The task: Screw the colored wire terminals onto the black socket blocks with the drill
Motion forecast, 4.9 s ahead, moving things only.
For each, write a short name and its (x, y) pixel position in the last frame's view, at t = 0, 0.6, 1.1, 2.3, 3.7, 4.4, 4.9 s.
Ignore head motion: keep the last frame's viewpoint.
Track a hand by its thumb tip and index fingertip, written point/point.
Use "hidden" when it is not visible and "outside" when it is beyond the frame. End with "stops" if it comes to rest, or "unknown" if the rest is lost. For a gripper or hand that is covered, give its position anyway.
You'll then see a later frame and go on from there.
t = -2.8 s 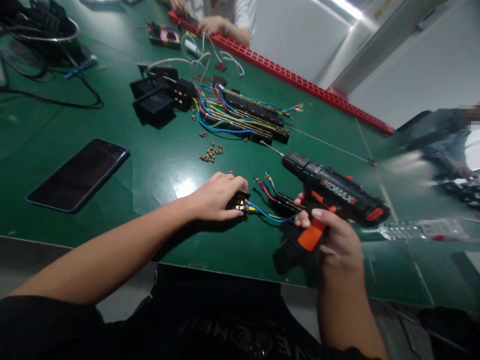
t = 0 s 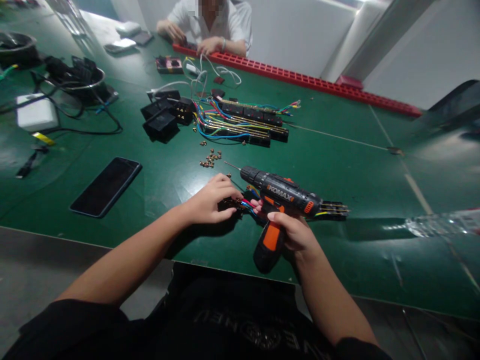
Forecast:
black and orange cordless drill: (279, 198) (275, 201) (275, 201) (275, 202) (270, 202) stops
long black strip with colored wires: (319, 210) (317, 208) (317, 208) (315, 205) (311, 204) (309, 202) (306, 202)
left hand: (236, 209)/(241, 202) (234, 208)/(236, 191) (235, 209)/(235, 203) (241, 204)/(241, 205) (239, 204)/(240, 206) (234, 212)/(236, 199) (233, 209)/(234, 203)
right hand: (266, 214)/(262, 195) (263, 218)/(259, 203) (262, 220)/(257, 207) (260, 219)/(255, 203) (257, 218)/(253, 199) (256, 217)/(252, 200) (253, 218)/(250, 203)

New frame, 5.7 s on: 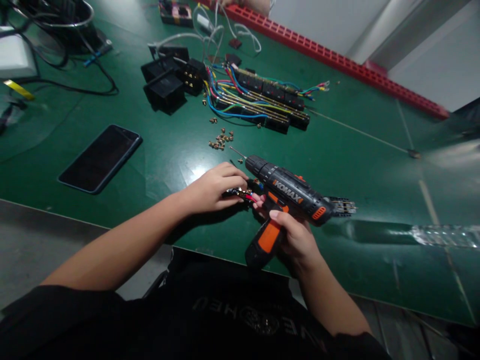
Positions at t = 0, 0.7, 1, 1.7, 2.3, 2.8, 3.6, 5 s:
long black strip with colored wires: (334, 205) (336, 207) (334, 206) (325, 204) (324, 204) (323, 203) (337, 205) (330, 196)
right hand: (268, 210)/(263, 197) (272, 206)/(271, 188) (270, 206)/(265, 189) (266, 213)/(257, 204) (266, 214)/(256, 204) (266, 215)/(258, 203) (273, 210)/(270, 191) (276, 209)/(272, 190)

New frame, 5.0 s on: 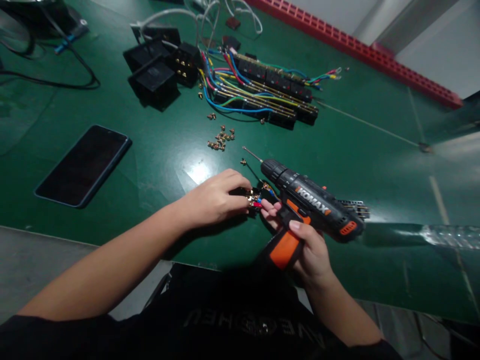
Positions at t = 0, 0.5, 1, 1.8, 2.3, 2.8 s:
black and orange cordless drill: (306, 205) (309, 202) (388, 234) (411, 250) hidden hidden
long black strip with colored wires: (349, 208) (364, 220) (306, 233) stops
left hand: (249, 209)/(248, 207) (249, 206)/(245, 191) (248, 207)/(244, 186) (248, 206)/(246, 188) stops
right hand: (286, 220)/(280, 197) (292, 218)/(284, 204) (376, 254)/(346, 235) (385, 269)/(375, 238) unknown

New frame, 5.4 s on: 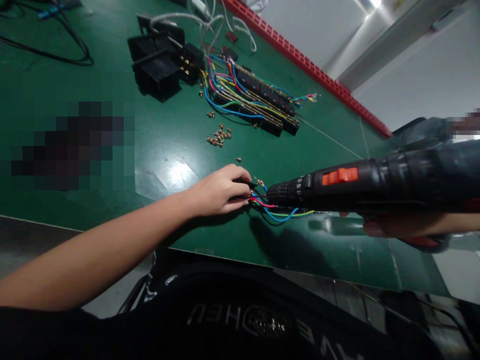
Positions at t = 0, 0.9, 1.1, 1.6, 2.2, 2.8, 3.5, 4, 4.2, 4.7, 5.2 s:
black and orange cordless drill: hidden hidden (352, 189) (308, 184) (303, 186) (295, 186) (294, 188) (290, 186) (288, 188) (285, 186) (284, 185)
long black strip with colored wires: (299, 211) (299, 211) (299, 211) (299, 211) (331, 217) (333, 211) (342, 217) (351, 212) (354, 213) (352, 212) (352, 208)
left hand: (248, 201)/(247, 200) (248, 200)/(244, 198) (247, 199)/(244, 198) (246, 198)/(247, 191) (246, 198)/(246, 188) (247, 197)/(248, 185) (246, 201)/(251, 181) (246, 200)/(250, 180) (247, 201)/(251, 184) (248, 201)/(252, 191) (248, 201)/(251, 190)

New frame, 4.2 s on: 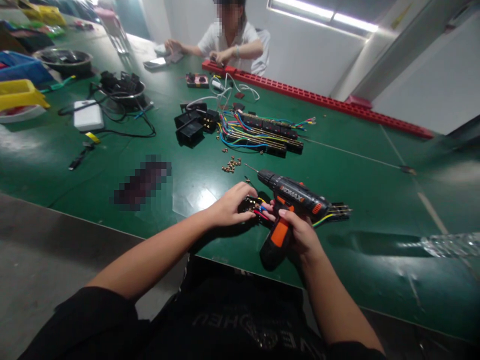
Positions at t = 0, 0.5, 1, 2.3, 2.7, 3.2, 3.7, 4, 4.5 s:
black and orange cordless drill: (289, 200) (287, 199) (285, 197) (286, 200) (285, 200) (286, 202) (284, 201) (282, 201) (279, 202)
long black strip with colored wires: (332, 211) (331, 210) (329, 207) (330, 206) (330, 207) (330, 207) (329, 204) stops
left hand: (254, 214)/(257, 200) (255, 214)/(259, 206) (256, 214)/(258, 205) (255, 201)/(256, 202) (256, 204)/(256, 205) (255, 205)/(255, 205) (253, 199)/(253, 202) (252, 200)/(252, 200) (252, 203)/(252, 200)
right hand: (277, 210)/(275, 198) (274, 207)/(273, 194) (273, 207)/(271, 195) (271, 208)/(269, 199) (271, 209)/(268, 201) (273, 211)/(271, 203) (272, 212)/(269, 203) stops

